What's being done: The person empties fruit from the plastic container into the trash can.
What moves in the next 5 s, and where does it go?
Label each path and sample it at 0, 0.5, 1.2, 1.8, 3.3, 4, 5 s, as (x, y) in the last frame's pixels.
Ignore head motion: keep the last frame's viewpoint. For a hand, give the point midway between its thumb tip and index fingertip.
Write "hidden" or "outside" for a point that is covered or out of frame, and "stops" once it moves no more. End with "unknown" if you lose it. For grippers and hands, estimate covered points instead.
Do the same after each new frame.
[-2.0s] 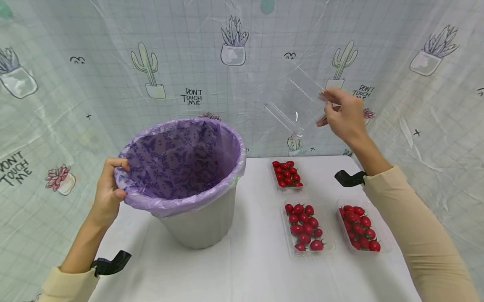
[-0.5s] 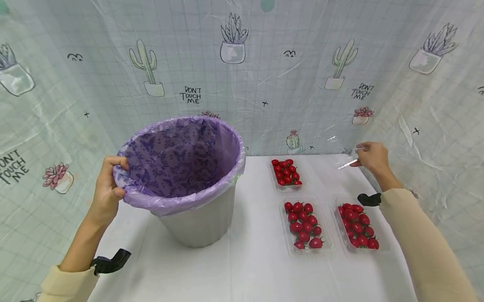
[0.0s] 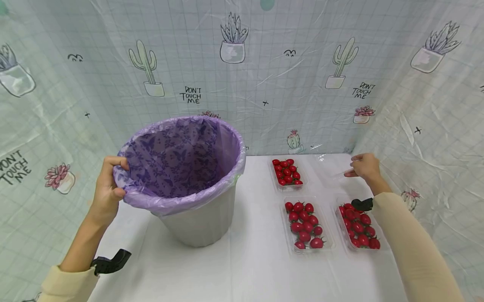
clear plastic container: (360, 226) (360, 226) (360, 226) (360, 226) (360, 226) (358, 225) (360, 214)
bunch of red cherry tomatoes: (359, 226) (359, 226) (359, 226) (359, 226) (359, 226) (357, 226) (357, 214)
right hand: (351, 162) (350, 170) (348, 178) (348, 180) (362, 196) (362, 202) (367, 191)

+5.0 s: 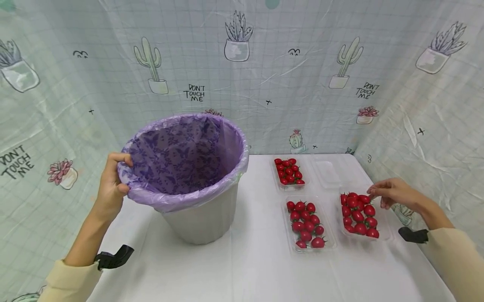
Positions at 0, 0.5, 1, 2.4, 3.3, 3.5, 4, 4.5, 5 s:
clear plastic container: (362, 215) (352, 198) (332, 184) (298, 146) (275, 114) (267, 109) (248, 102) (230, 101) (223, 102)
bunch of red cherry tomatoes: (359, 215) (349, 199) (331, 185) (298, 148) (275, 119) (268, 113) (249, 107) (231, 105) (224, 108)
right hand: (370, 191) (361, 177) (343, 163) (316, 122) (298, 93) (293, 88) (276, 82) (261, 82) (251, 79)

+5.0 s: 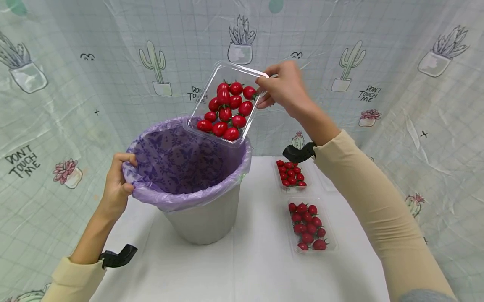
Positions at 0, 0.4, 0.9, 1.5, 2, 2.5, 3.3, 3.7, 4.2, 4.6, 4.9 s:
clear plastic container: (226, 104) (223, 99) (219, 97) (219, 96) (217, 96) stops
bunch of red cherry tomatoes: (227, 110) (223, 107) (220, 105) (219, 103) stops

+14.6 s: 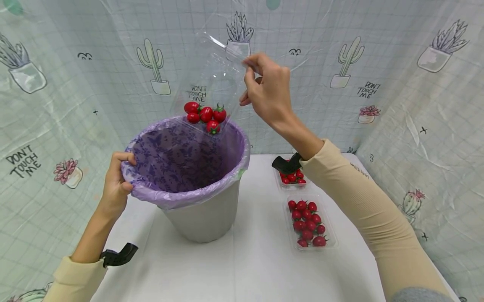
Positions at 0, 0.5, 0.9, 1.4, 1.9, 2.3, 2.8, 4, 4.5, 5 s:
clear plastic container: (209, 86) (209, 87) (208, 87) (208, 86) (209, 86) (209, 86) (209, 87) (208, 88) (218, 85) (254, 82)
bunch of red cherry tomatoes: (205, 116) (206, 116) (205, 116) (205, 116) (205, 118) (209, 119) (210, 118) (214, 127) (210, 156) (205, 186)
right hand: (243, 66) (243, 67) (242, 66) (242, 66) (243, 67) (243, 66) (244, 67) (242, 67) (252, 66) (299, 72)

